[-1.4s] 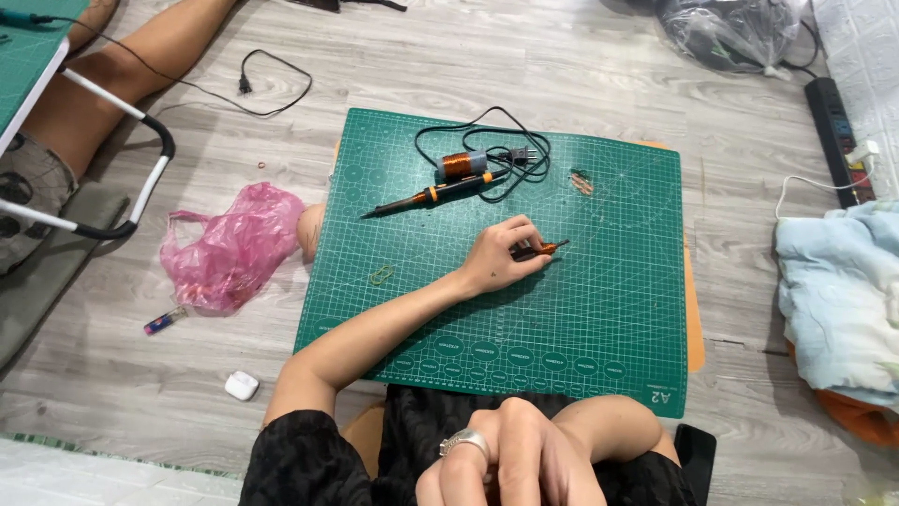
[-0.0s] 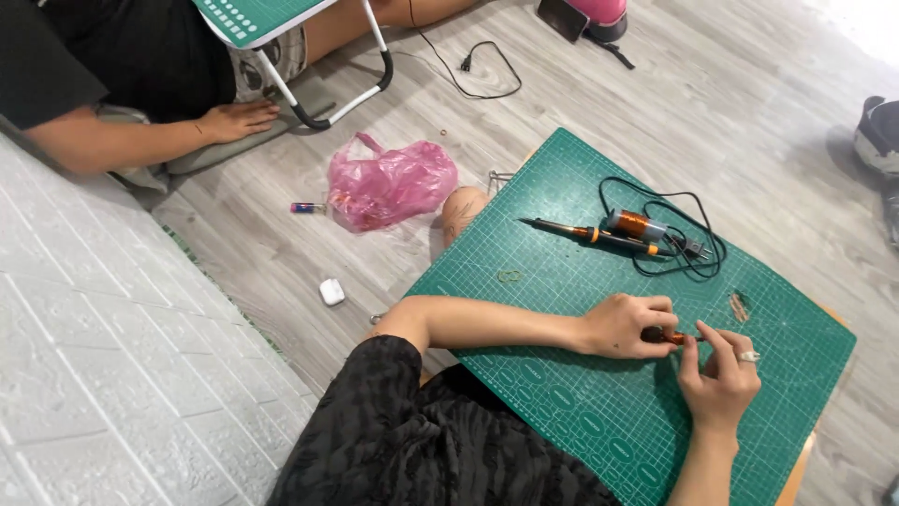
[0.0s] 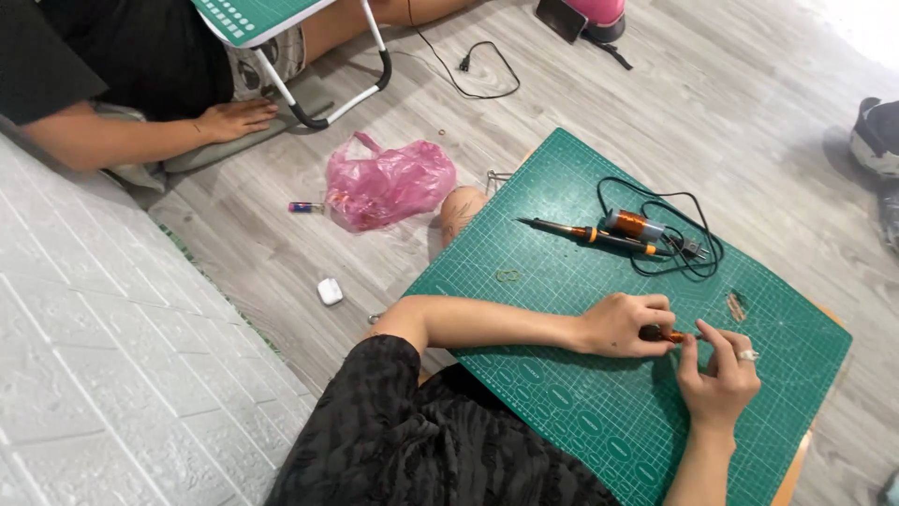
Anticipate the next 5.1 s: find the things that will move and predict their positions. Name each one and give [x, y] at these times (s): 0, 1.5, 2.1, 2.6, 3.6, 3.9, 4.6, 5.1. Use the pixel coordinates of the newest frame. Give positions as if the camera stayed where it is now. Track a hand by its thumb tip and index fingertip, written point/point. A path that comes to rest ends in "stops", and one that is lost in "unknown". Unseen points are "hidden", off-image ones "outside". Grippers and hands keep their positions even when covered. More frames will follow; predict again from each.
dark-handled screwdriver wound with copper wire: [659, 333] [668, 365] [674, 350] [679, 341] [680, 326] [674, 359] [679, 349] [676, 344]
left hand: [668, 343]/[660, 333] [679, 374]/[693, 372] [685, 358]/[692, 351] [681, 353]/[701, 336] [697, 340]/[703, 325] [688, 375]/[695, 362] [681, 366]/[708, 341] [682, 360]/[692, 344]
right hand: [690, 330]/[697, 323] [719, 341]/[722, 345] [725, 338]/[726, 345] [708, 337]/[708, 343] [713, 345]/[709, 339] [722, 348]/[723, 352] [717, 343]/[726, 361] [712, 342]/[724, 362]

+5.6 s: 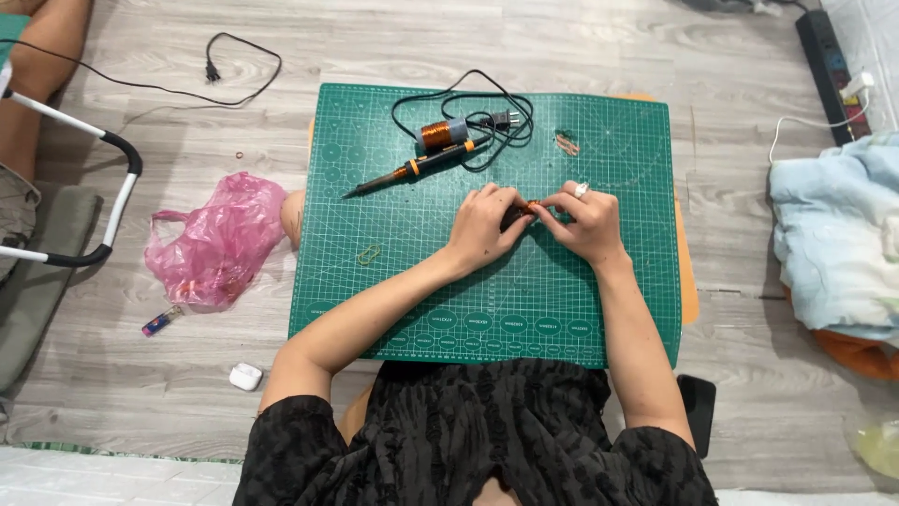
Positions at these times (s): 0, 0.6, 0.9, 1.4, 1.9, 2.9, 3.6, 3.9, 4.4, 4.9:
dark-handled screwdriver wound with copper wire: [515, 214] [512, 215] [506, 206] [506, 205] [506, 198] [489, 209] [486, 214] [477, 212] [482, 212] [487, 208]
left hand: [527, 218]/[522, 207] [525, 216]/[521, 207] [522, 206]/[517, 201] [519, 203]/[519, 196] [518, 196]/[529, 184] [500, 180]/[509, 178] [500, 185]/[507, 186] [497, 185]/[508, 189] [501, 187]/[511, 187] [506, 190]/[511, 178]
right hand: [536, 200]/[544, 207] [534, 206]/[541, 211] [535, 205]/[537, 212] [540, 202]/[536, 206] [539, 205]/[535, 201] [535, 210]/[545, 206] [543, 202]/[536, 212] [542, 202]/[534, 212] [556, 197]/[542, 203] [550, 212]/[531, 197]

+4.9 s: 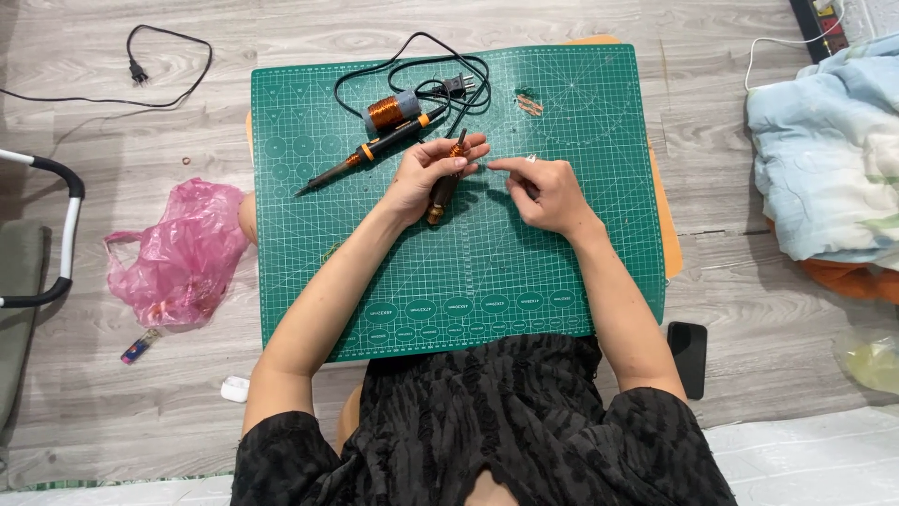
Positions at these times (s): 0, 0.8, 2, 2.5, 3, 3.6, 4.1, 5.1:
left hand: [464, 159]/[469, 144] [466, 164]/[470, 146] [477, 178]/[477, 160] [472, 162]/[472, 150] [459, 151]/[458, 144] [456, 151]/[455, 144] [454, 149]/[456, 144] [464, 158]/[464, 147]
right hand: [514, 178]/[491, 165] [514, 198]/[484, 181] [497, 191]/[493, 183] [588, 119]/[587, 117] [683, 113]/[678, 119] [728, 129]/[713, 137] [757, 163]/[747, 157] [489, 184]/[484, 168]

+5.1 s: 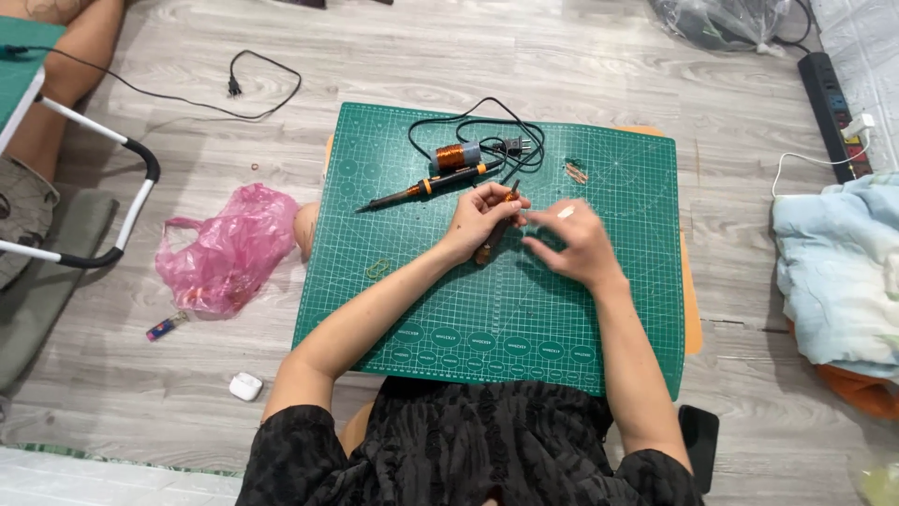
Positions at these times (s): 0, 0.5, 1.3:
left hand: [517, 202]/[518, 192] [518, 209]/[518, 192] [530, 232]/[533, 214]

